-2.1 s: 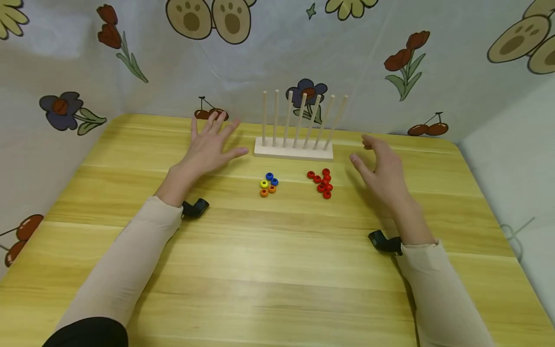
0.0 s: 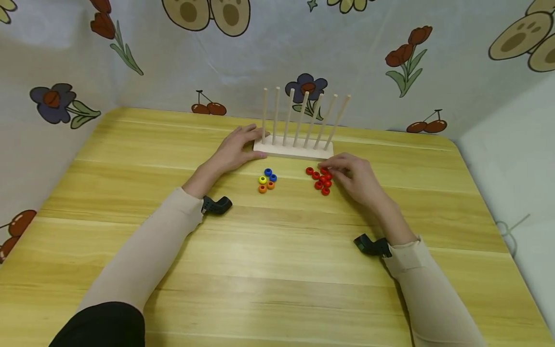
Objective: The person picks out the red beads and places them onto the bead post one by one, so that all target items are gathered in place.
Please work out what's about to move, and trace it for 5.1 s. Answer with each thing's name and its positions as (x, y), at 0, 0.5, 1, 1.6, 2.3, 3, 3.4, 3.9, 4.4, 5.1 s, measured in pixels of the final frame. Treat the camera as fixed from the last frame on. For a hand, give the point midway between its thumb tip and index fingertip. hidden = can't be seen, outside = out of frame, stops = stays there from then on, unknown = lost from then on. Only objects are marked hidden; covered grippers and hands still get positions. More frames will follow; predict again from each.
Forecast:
red bead: (324, 171) (324, 171) (331, 151) (355, 97) (326, 148) stops
red bead: (328, 184) (328, 184) (328, 184) (328, 184) (328, 184) (328, 184) (328, 184) (334, 189) (338, 181) (347, 156)
right hand: (329, 168) (328, 170) (335, 152) (359, 96) (352, 96) (357, 141) (347, 170) (337, 187) (341, 182) (348, 155)

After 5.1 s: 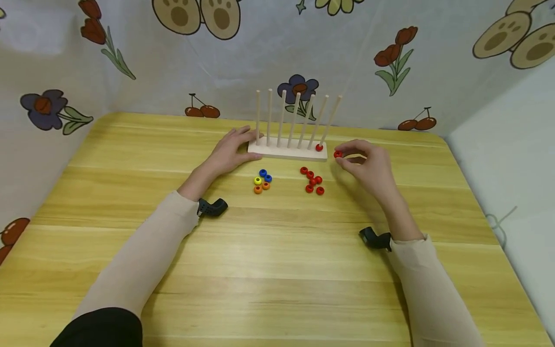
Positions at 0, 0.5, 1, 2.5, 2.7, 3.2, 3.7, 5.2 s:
red bead: (338, 154) (346, 111) (340, 95) (321, 144) stops
red bead: (318, 179) (318, 179) (318, 179) (318, 179) (318, 179) (318, 175) (318, 176) (338, 143)
right hand: (340, 154) (350, 109) (343, 91) (327, 165) (324, 171) (321, 177) (320, 178) (339, 141)

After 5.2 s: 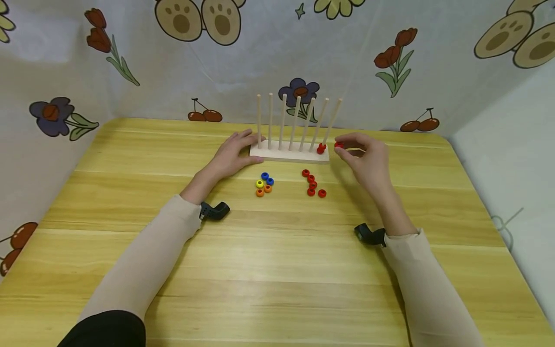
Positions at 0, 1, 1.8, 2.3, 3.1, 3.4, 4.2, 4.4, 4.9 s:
red bead: (339, 145) (340, 98) (324, 143) stops
red bead: (305, 173) (305, 173) (305, 173) (305, 173) (304, 174) (304, 176) (312, 166) (318, 160) (340, 134)
right hand: (340, 143) (341, 94) (343, 129) (325, 153) (306, 175) (303, 178) (313, 168) (317, 161) (342, 132)

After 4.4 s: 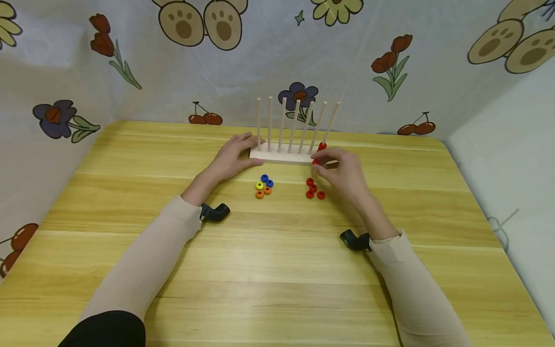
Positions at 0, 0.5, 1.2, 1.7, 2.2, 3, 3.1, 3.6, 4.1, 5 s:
red bead: (317, 162) (339, 136) (344, 100) (338, 100) (324, 141) stops
red bead: (310, 181) (310, 181) (310, 181) (310, 181) (310, 181) (310, 181) (310, 181) (310, 181) (310, 181) (321, 170)
right hand: (316, 163) (341, 135) (347, 96) (341, 96) (351, 107) (337, 148) (333, 151) (314, 177) (314, 181) (323, 172)

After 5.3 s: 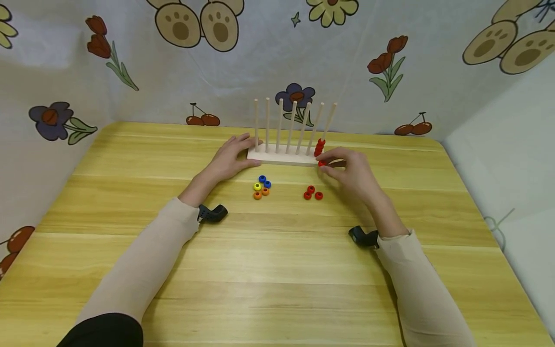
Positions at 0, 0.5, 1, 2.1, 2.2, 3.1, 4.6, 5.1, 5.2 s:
red bead: (323, 163) (335, 136) (339, 97) (322, 138) stops
red bead: (318, 196) (318, 196) (318, 196) (318, 196) (318, 196) (318, 196) (326, 177) (329, 165) (330, 161)
right hand: (323, 165) (337, 133) (342, 94) (338, 115) (337, 121) (323, 173) (326, 178) (329, 166) (331, 161)

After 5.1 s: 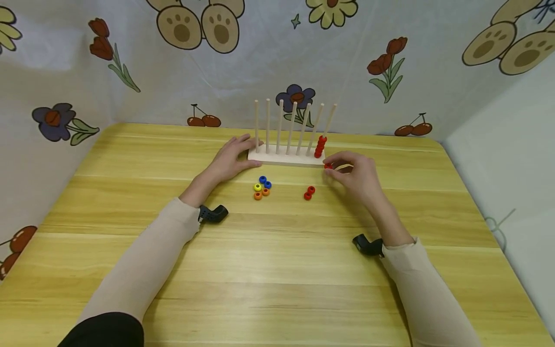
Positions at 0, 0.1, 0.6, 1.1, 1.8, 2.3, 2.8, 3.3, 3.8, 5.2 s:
red bead: (329, 166) (330, 162) (340, 128) (339, 98) (316, 131) stops
red bead: (311, 190) (311, 190) (311, 190) (311, 190) (311, 190) (311, 190) (311, 190) (311, 190) (309, 190) (342, 117)
right hand: (329, 166) (331, 162) (344, 126) (347, 96) (334, 103) (335, 125) (321, 168) (313, 182) (311, 189) (346, 115)

